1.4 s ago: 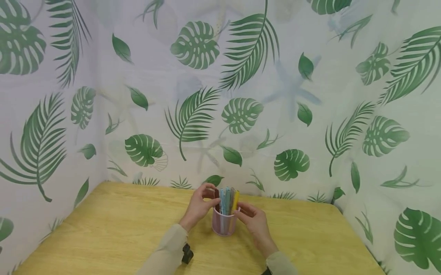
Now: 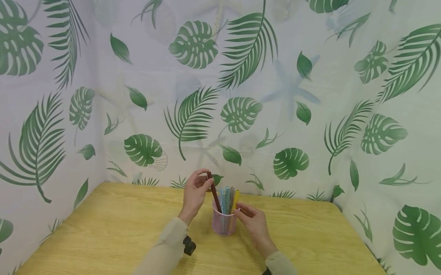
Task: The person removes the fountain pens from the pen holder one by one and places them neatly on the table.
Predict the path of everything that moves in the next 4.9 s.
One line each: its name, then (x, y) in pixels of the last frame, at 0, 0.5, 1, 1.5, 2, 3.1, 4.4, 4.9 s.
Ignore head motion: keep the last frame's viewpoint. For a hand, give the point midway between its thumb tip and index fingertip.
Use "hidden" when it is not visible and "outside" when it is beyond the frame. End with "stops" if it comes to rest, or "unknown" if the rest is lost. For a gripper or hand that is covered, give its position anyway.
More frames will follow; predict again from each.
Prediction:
dark red fountain pen: (215, 194) (209, 191) (201, 195) (199, 201) (197, 206) (197, 222) (194, 223) (193, 223)
left hand: (220, 172) (211, 168) (204, 171) (206, 178) (206, 182) (208, 201) (205, 203) (204, 201)

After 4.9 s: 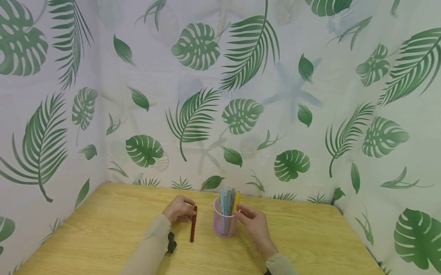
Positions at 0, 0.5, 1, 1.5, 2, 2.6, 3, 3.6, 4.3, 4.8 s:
light blue fountain pen: (223, 206) (223, 206) (223, 206) (223, 206) (223, 206) (223, 206) (224, 206) (223, 207) (220, 200) (217, 194)
left hand: (205, 203) (207, 196) (212, 191) (219, 187) (227, 186) (230, 187) (231, 188) (229, 186) (225, 178) (220, 173)

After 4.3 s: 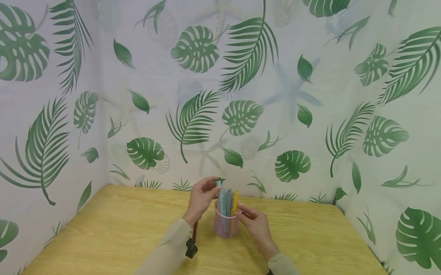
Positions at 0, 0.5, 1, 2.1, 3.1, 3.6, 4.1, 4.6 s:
light blue fountain pen: (221, 201) (218, 195) (215, 196) (205, 193) (190, 203) (189, 208) (187, 216) (187, 222)
left hand: (226, 179) (220, 174) (216, 173) (209, 171) (198, 181) (198, 185) (198, 194) (199, 200)

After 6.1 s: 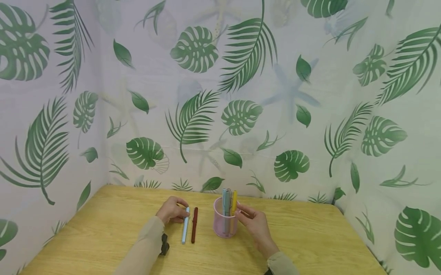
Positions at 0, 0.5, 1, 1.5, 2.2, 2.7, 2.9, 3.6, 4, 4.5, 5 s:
left hand: (199, 205) (198, 202) (200, 198) (208, 193) (219, 189) (225, 188) (228, 188) (235, 189) (236, 190) (234, 191) (230, 187)

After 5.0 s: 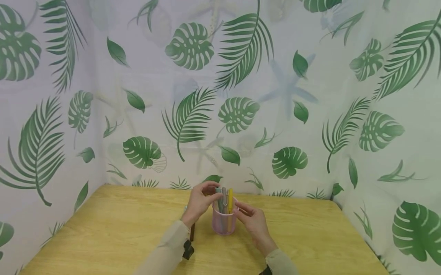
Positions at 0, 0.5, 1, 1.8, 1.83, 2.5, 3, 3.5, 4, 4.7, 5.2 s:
gray-green fountain pen: (221, 205) (219, 200) (216, 197) (204, 188) (203, 189) (191, 199) (183, 204) (177, 211) (174, 218) (172, 224) (173, 224)
left hand: (228, 185) (226, 181) (221, 175) (209, 166) (209, 166) (200, 174) (195, 179) (190, 186) (188, 193) (188, 199) (189, 200)

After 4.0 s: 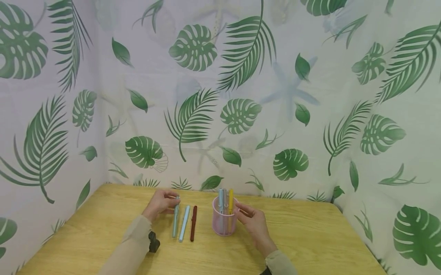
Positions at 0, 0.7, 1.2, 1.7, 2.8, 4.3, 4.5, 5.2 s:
left hand: (189, 193) (189, 199) (190, 200) (189, 199) (200, 192) (225, 186) (228, 185) (233, 186)

